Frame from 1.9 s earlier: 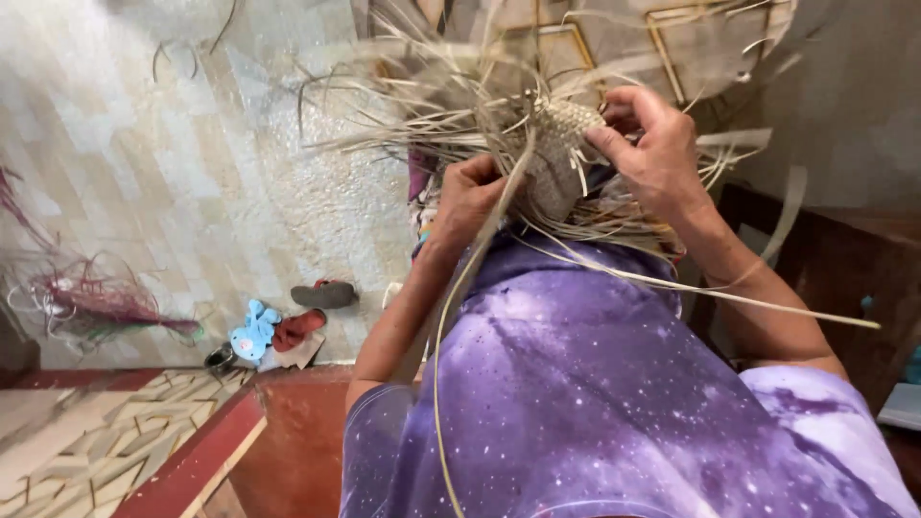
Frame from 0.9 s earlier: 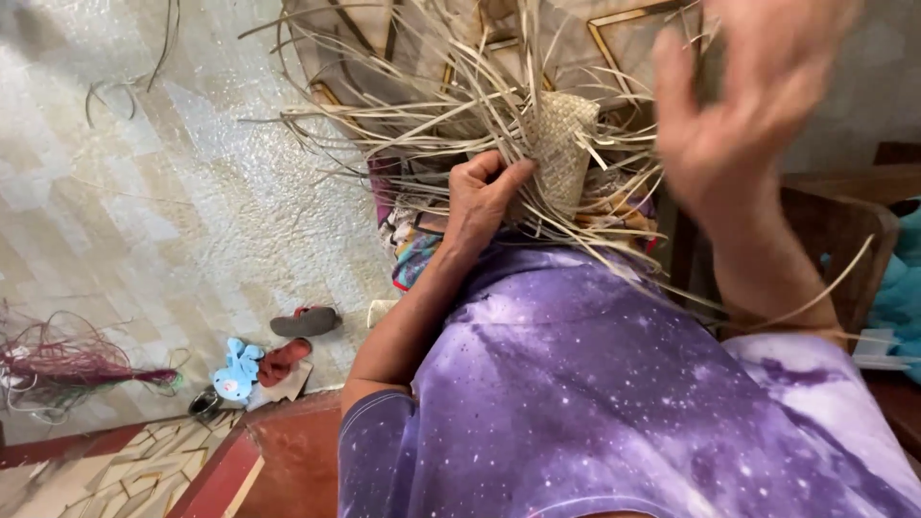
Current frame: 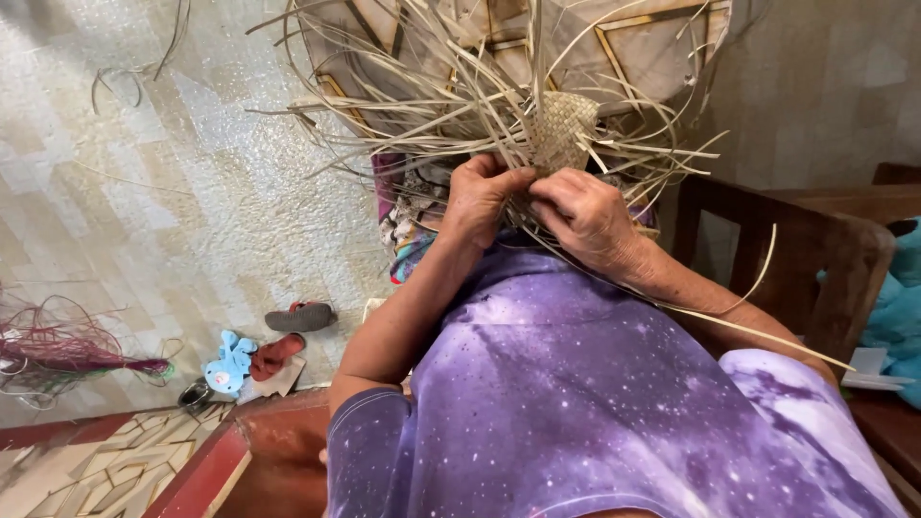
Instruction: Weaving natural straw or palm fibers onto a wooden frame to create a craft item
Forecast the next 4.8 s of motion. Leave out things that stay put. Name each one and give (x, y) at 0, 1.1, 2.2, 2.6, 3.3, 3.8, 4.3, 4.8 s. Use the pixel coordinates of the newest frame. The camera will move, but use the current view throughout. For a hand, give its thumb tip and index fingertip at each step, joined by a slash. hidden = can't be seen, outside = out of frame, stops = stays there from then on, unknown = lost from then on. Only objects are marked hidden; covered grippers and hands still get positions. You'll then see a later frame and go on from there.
woven straw piece with loose strands: (553, 144) (540, 129) (541, 126) (552, 144) (544, 142) (538, 153) (523, 166) (523, 164)
left hand: (542, 171)/(528, 167) (521, 158)/(510, 156) (519, 138)/(510, 163) (526, 140)/(508, 170) (514, 277)/(526, 271) (506, 176)/(494, 175) (485, 207)/(483, 205) (487, 203)/(485, 204)
right hand: (533, 201)/(526, 190) (527, 160)/(512, 141) (521, 169)/(521, 161) (507, 285)/(498, 279) (583, 118)/(577, 94) (571, 124)/(573, 99) (547, 143)/(547, 115) (506, 195)/(491, 193)

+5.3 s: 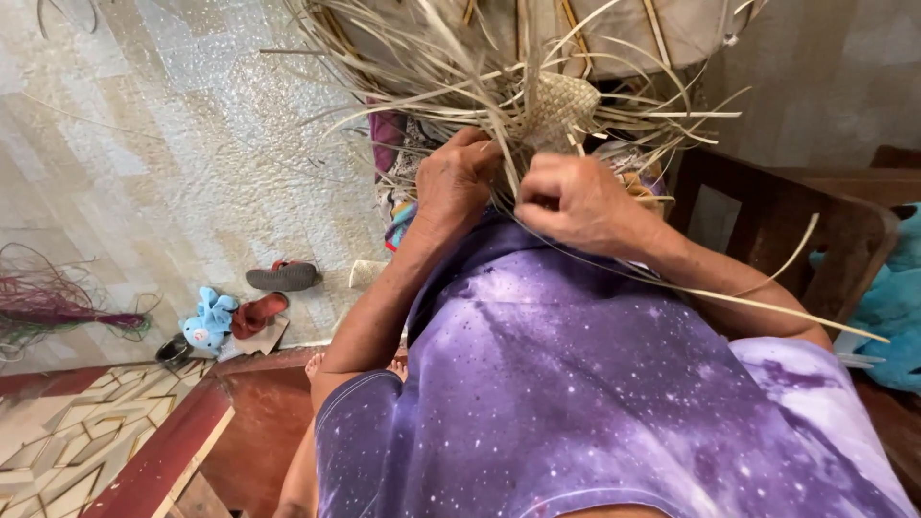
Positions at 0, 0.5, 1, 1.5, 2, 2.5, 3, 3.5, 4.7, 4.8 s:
woven straw piece with loose strands: (547, 121) (555, 102) (579, 41) (577, 35) (574, 28) (577, 27) (568, 32) (576, 32) stops
left hand: (499, 156)/(503, 166) (523, 154)/(522, 161) (536, 85)/(531, 88) (536, 88)/(542, 82) (528, 85)/(536, 79) (534, 79)/(525, 90) (525, 79)/(529, 78) (526, 72)/(527, 82) (530, 86)/(519, 103) (533, 79)/(511, 108)
right hand: (517, 206)/(521, 203) (523, 213)/(526, 204) (580, 129)/(587, 133) (556, 108)/(563, 102) (567, 85)/(536, 74) (559, 72)/(538, 33) (534, 63)/(533, 62) (553, 127)/(567, 126) (565, 80)/(542, 61) (557, 92)/(542, 70)

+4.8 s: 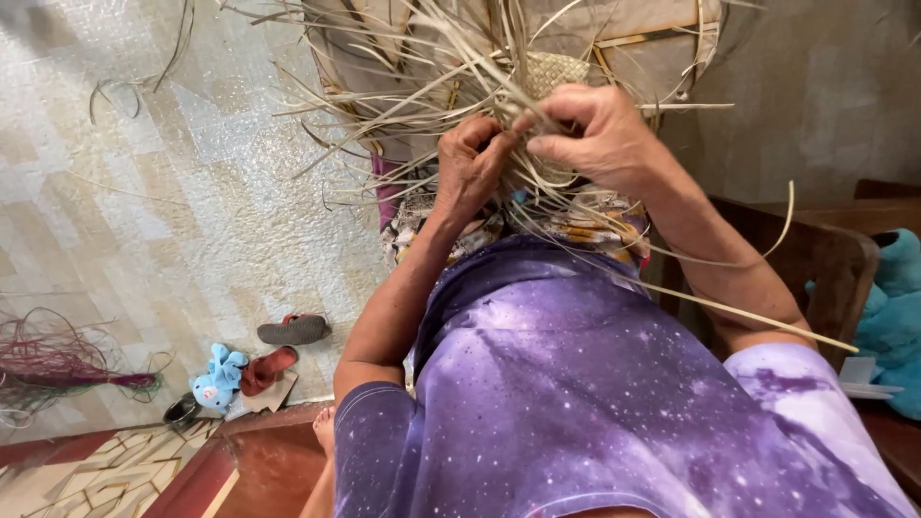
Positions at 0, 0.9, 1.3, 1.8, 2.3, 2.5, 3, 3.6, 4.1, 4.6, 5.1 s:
woven straw piece with loose strands: (541, 98) (539, 98) (546, 106) (546, 109) (546, 108) (543, 103) (536, 111) (537, 117) stops
left hand: (512, 133)/(495, 158) (508, 138)/(515, 137) (514, 132)/(514, 138) (524, 138)/(519, 149) (523, 136)/(514, 147) (521, 141)/(502, 157) (515, 137)/(506, 148) (515, 134)/(522, 124) (517, 133)/(512, 145) (521, 129)/(508, 143) (481, 107)/(482, 124)
right hand: (530, 142)/(516, 125) (526, 147)/(532, 143) (525, 186)/(532, 178) (537, 156)/(544, 167) (543, 157)/(538, 161) (543, 137)/(516, 130) (517, 127)/(548, 133) (508, 117)/(506, 108) (542, 150)/(534, 148) outside (532, 189)/(549, 199)

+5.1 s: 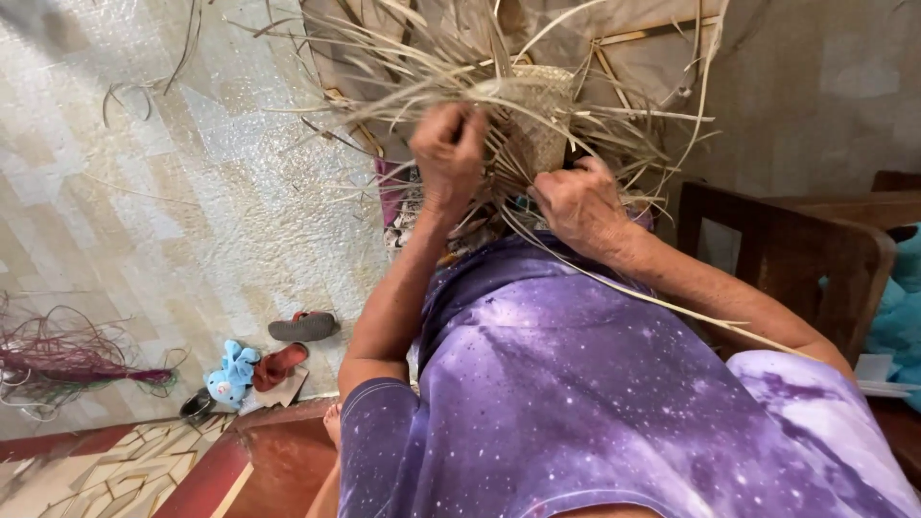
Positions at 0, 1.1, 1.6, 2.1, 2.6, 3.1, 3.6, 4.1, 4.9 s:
woven straw piece with loose strands: (532, 121) (514, 117) (512, 107) (512, 112) (511, 116) (515, 112) (509, 134) (512, 133) (527, 129)
left hand: (479, 109)/(480, 127) (488, 145)/(484, 150) (496, 133)/(486, 138) (489, 136)/(486, 130) (483, 128)/(480, 140) (473, 124)/(477, 143) (474, 152)/(464, 169) (476, 145)/(469, 145) (529, 88)/(532, 64)
right hand: (532, 189)/(549, 199) (511, 185)/(536, 204) (501, 145)/(486, 126) (508, 136)/(498, 137) (497, 133)/(501, 131) (504, 157)/(506, 150) (531, 116)/(556, 60) (778, 472)/(819, 460) (847, 428)/(799, 405)

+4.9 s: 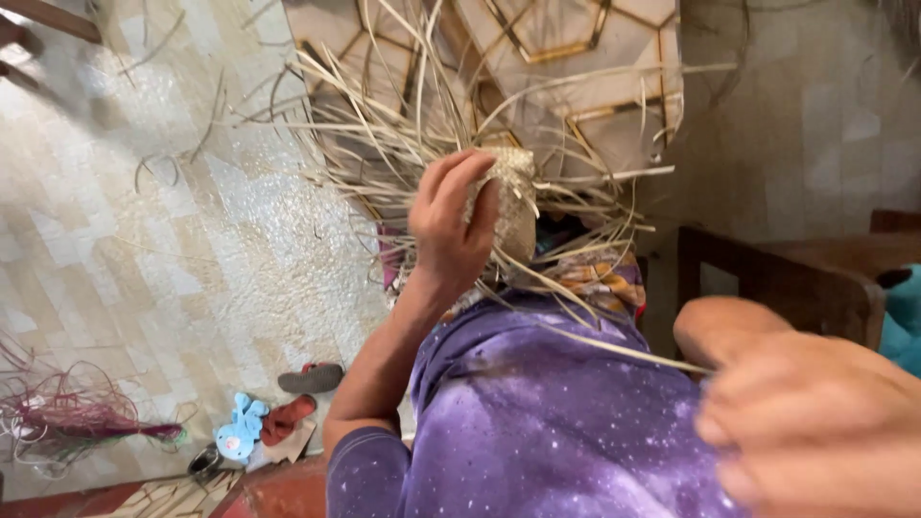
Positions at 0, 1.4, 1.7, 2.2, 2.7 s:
woven straw piece with loose strands: (498, 204) (502, 162) stops
left hand: (490, 177)/(491, 159) outside outside outside outside
right hand: (762, 495)/(728, 471) (613, 5)/outside outside outside (601, 10)/(598, 8)

